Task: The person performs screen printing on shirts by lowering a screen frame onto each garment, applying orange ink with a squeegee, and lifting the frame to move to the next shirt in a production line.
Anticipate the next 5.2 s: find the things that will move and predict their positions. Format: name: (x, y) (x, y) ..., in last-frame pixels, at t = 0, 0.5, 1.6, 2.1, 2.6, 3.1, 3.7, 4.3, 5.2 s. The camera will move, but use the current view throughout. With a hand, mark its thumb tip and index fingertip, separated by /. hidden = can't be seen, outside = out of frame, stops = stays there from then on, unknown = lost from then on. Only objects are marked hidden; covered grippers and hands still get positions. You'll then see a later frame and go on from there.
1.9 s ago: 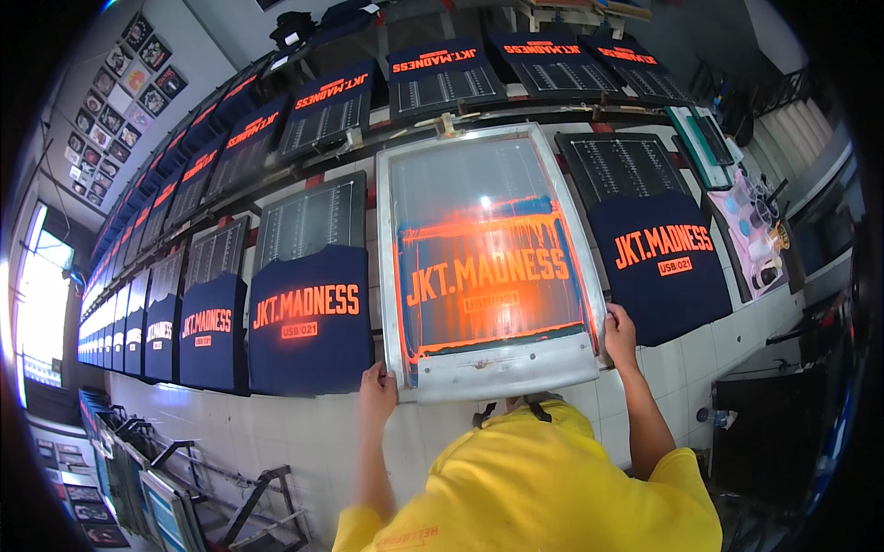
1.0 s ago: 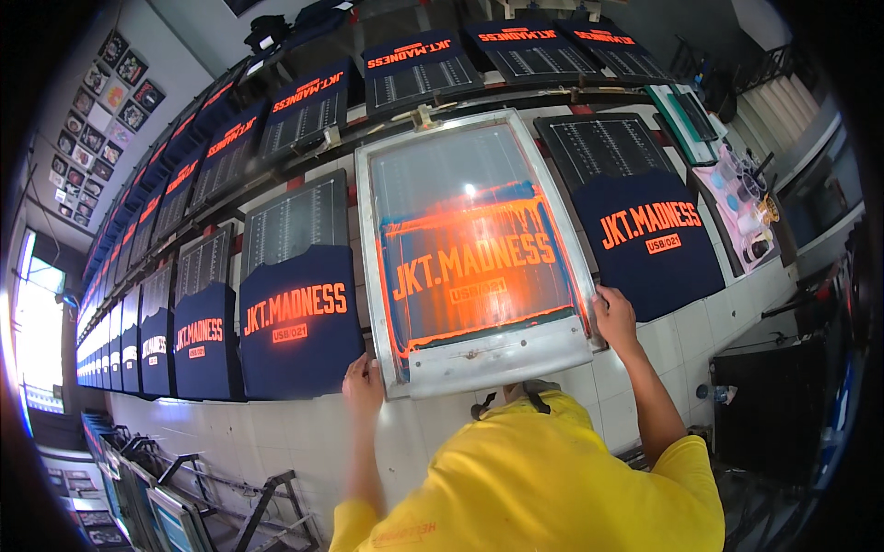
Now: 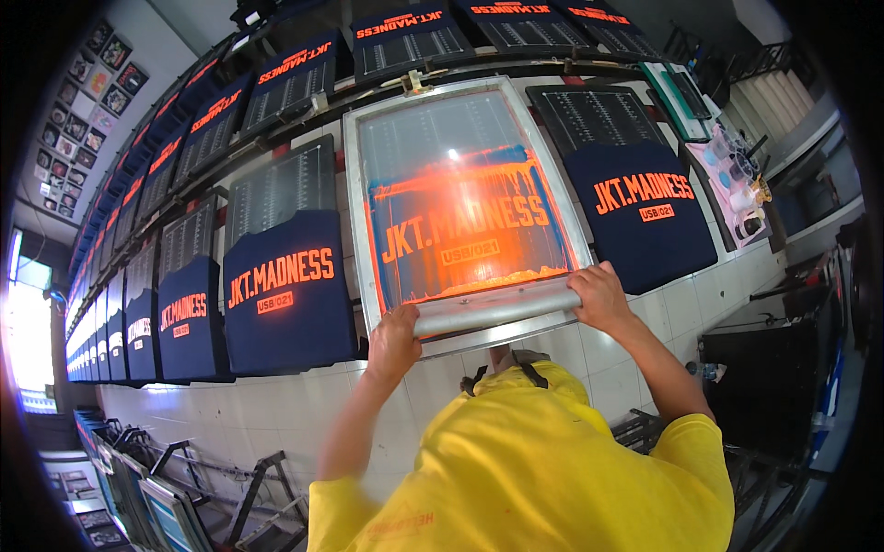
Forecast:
metal-handled squeegee: (495, 306) (494, 298) (468, 192) (479, 314) (461, 244) (456, 207) (489, 311) (462, 205) (483, 299)
left hand: (405, 329)/(413, 314) (407, 327)/(413, 316) (386, 217)/(389, 209) (392, 339)/(397, 324) (378, 261)/(384, 247) (370, 231)/(378, 218) (399, 327)/(407, 308) (379, 220)/(386, 211) (391, 327)/(400, 312)
right hand: (575, 300)/(576, 286) (579, 291)/(573, 279) (542, 176)/(539, 168) (562, 295)/(557, 284) (542, 231)/(536, 221) (536, 194)/(532, 188) (571, 289)/(565, 279) (537, 191)/(535, 181) (572, 287)/(567, 277)

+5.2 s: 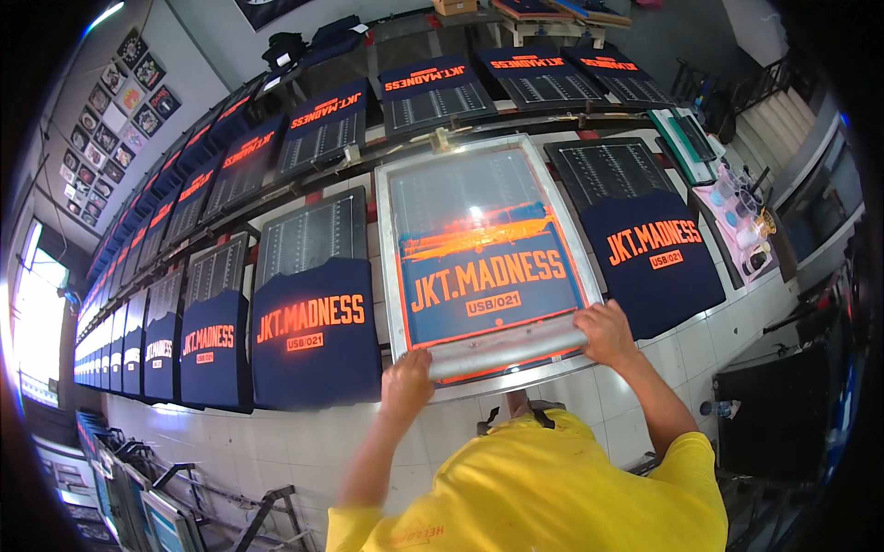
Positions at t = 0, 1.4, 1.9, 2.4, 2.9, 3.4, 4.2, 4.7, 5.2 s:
aluminum screen printing frame: (485, 261) (481, 262) (479, 257) (377, 284) (316, 309) (314, 300) stops
metal-handled squeegee: (504, 348) (507, 380) (511, 377) (402, 409) (337, 413) (332, 401) (336, 405) (329, 406) (325, 407)
left hand: (418, 372)/(427, 358) (394, 370)/(397, 371) (390, 368)/(392, 367) (304, 386)/(309, 384) (258, 392)/(266, 397) (256, 379)/(262, 386) (260, 381)/(263, 387) (256, 380)/(257, 391) (252, 381)/(253, 397)
right hand: (586, 335)/(582, 326) (605, 296)/(602, 305) (609, 294)/(607, 312) (529, 333)/(530, 352) (437, 347)/(440, 366) (427, 336)/(431, 350) (426, 339)/(430, 349) (419, 342)/(421, 352) (410, 344)/(412, 345)

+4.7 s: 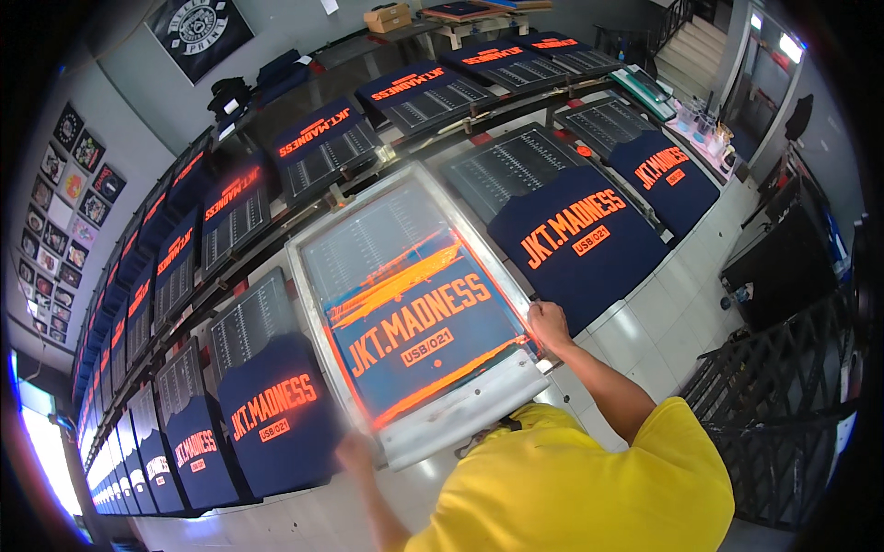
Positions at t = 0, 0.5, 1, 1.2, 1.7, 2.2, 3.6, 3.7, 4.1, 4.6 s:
metal-handled squeegee: (466, 413) (463, 416) (462, 416) (456, 417) (457, 390) (404, 293) (420, 293) (413, 285) (429, 320) (467, 396)
left hand: (355, 429)/(358, 443) (349, 432)/(355, 452) (342, 437)/(344, 439) (384, 463)/(399, 470) (456, 427)/(472, 429) (458, 429)/(471, 445) (458, 431)/(469, 447) (457, 433)/(468, 448) (457, 434)/(467, 449) (457, 431)/(463, 443)
right hand: (535, 303)/(535, 315) (531, 307)/(526, 311) (505, 338)/(505, 316) (496, 416)/(475, 395) (481, 390)/(471, 379) (420, 297)/(414, 283) (438, 293)/(433, 283) (431, 284)/(427, 274) (451, 318)/(448, 309) (494, 409)/(486, 392)

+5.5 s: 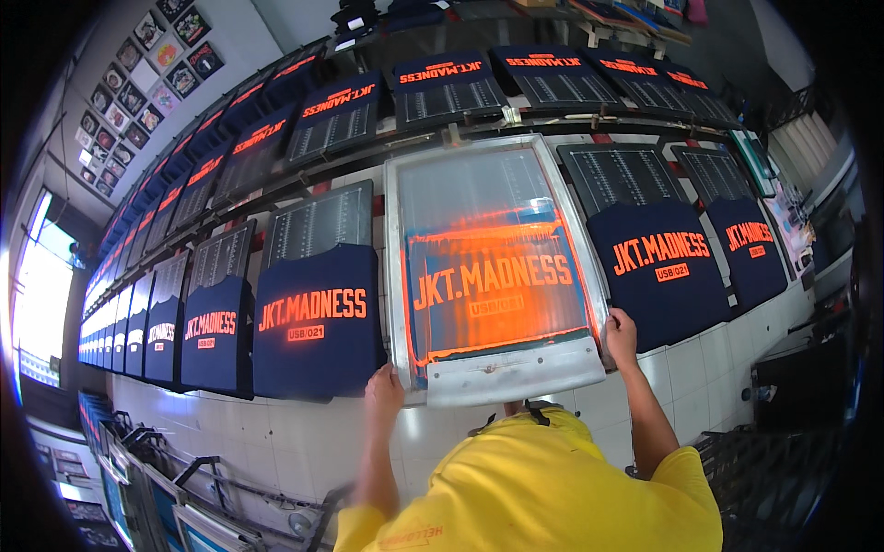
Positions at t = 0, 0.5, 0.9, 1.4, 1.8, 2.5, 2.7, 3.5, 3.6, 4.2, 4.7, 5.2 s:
metal-handled squeegee: (515, 374) (515, 377) (511, 375) (516, 343) (518, 363) (500, 258) (499, 247) (500, 353) (497, 333) (479, 244) (491, 272) (508, 368)
left hand: (390, 369)/(388, 367) (391, 370)/(390, 367) (417, 393)/(408, 375) (434, 366)/(439, 356) (434, 378)/(439, 366) (427, 275)/(433, 265) (425, 265)/(430, 257) (417, 369)/(425, 355) (416, 350)/(424, 338) (404, 262)/(408, 256) (400, 289)/(409, 277) (426, 394)/(435, 375)
right hand: (610, 318)/(609, 311) (608, 317)/(607, 313) (590, 368)/(595, 335) (591, 345)/(589, 331) (592, 359)/(592, 348) (569, 249)/(568, 241) (569, 241)/(567, 235) (578, 341)/(574, 336) (575, 326)/(571, 320) (552, 239)/(552, 234) (571, 263)/(573, 257) (579, 370)/(580, 360)

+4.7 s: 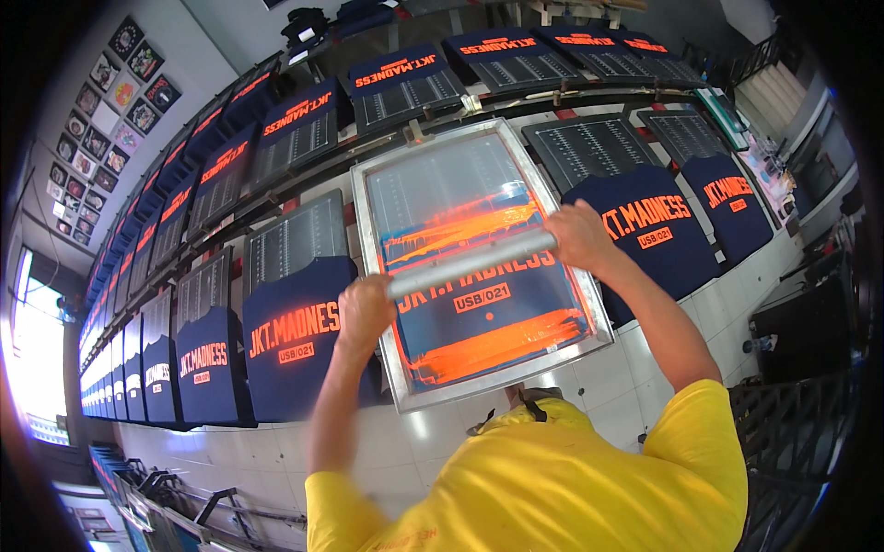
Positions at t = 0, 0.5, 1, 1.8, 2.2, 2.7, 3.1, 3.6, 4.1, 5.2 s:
aluminum screen printing frame: (471, 258) (471, 258) (471, 258) (471, 257) (469, 256) (418, 269) (328, 314) (302, 312) stops
metal-handled squeegee: (471, 264) (503, 358) (501, 367) (504, 370) (506, 369) (461, 395) (372, 423) (337, 408) stops
left hand: (381, 294)/(389, 281) (424, 395)/(430, 375) (433, 395)/(416, 368) (388, 368)/(390, 369) (384, 367)/(389, 367) (336, 384)/(342, 383) (274, 406)/(279, 406) (251, 392)/(258, 398) stops
right hand: (551, 243)/(552, 237) (575, 349)/(574, 339) (574, 352)/(582, 327) (598, 286)/(596, 286) (598, 285)/(597, 297) (574, 309)/(577, 326) (471, 354)/(476, 367) (419, 345)/(425, 358) (415, 345)/(422, 358) (410, 344)/(414, 353)

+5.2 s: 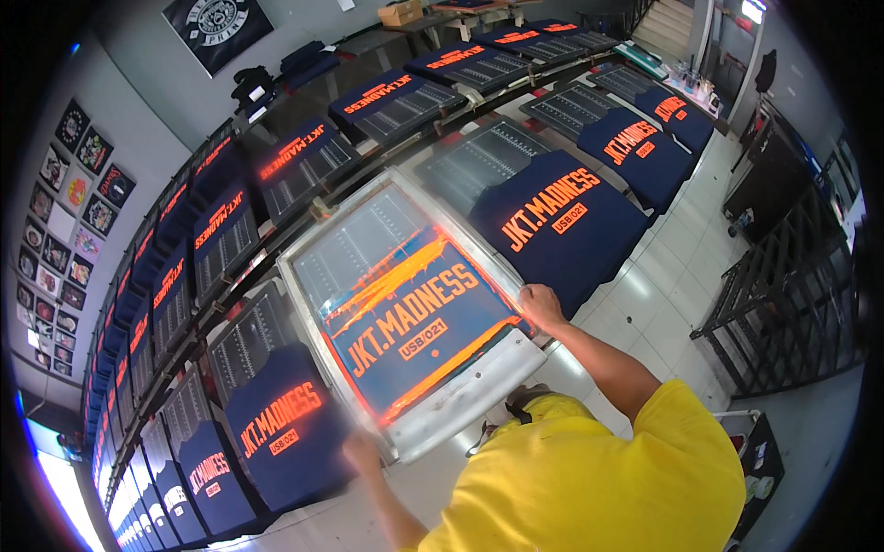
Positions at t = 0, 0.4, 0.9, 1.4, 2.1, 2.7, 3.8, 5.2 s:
metal-handled squeegee: (467, 396) (468, 399) (469, 403) (467, 396) (456, 387) (387, 293) (447, 373) (465, 388)
left hand: (359, 426)/(361, 439) (359, 430)/(361, 444) (356, 436)/(361, 448) (359, 425)/(358, 436) (462, 415)/(484, 421) (470, 416)/(486, 432) (467, 418)/(479, 431) (465, 419)/(474, 434)
right hand: (525, 287)/(526, 299) (524, 290)/(524, 301) (520, 299)/(518, 293) (517, 296)/(517, 280) (487, 379)/(475, 371) (409, 290)/(398, 277) (468, 358)/(458, 349) (498, 391)/(485, 375)

